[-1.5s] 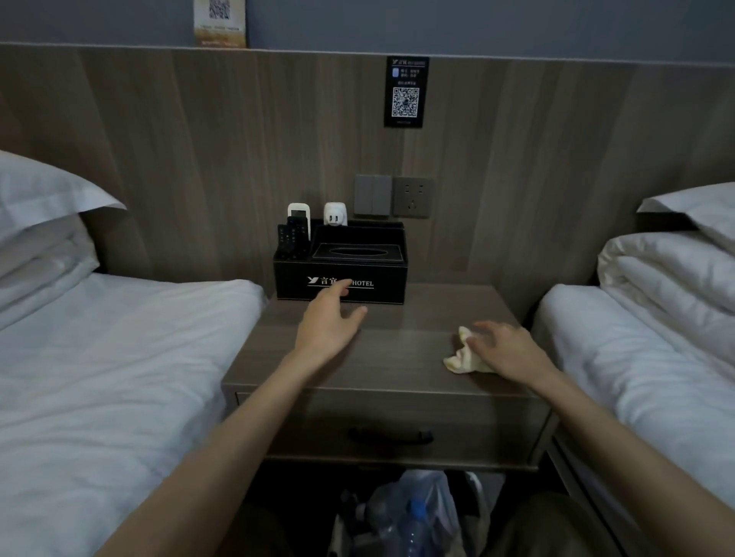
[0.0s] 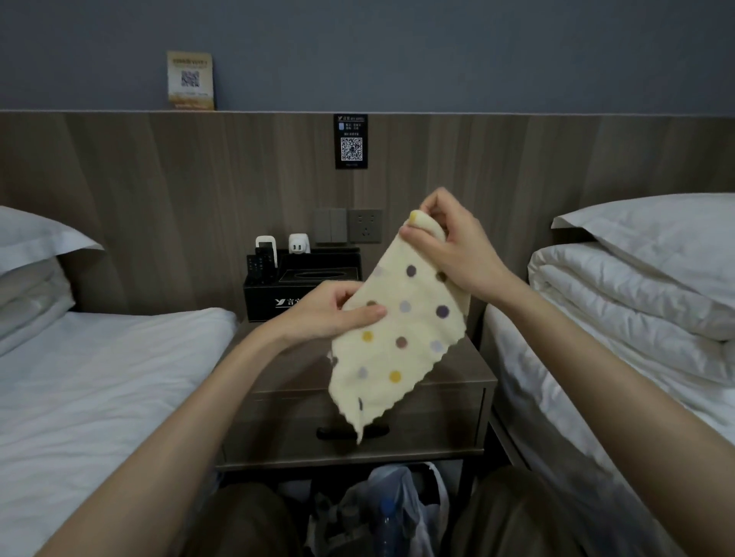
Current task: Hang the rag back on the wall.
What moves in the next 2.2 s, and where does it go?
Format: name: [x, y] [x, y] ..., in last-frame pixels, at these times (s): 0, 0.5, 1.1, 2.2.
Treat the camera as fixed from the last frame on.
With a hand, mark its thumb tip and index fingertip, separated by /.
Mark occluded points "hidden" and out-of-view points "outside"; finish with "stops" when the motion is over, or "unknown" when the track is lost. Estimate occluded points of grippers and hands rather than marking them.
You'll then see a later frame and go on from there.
cream polka-dot rag: [396, 322] [385, 278] [387, 190] [385, 114]
left hand: [383, 310]/[389, 303] [356, 250]/[347, 258] [344, 159]/[341, 169] [368, 107]/[363, 119]
right hand: [401, 226]/[419, 223] [413, 250]/[422, 252] [427, 158]/[431, 158] [407, 103]/[410, 119]

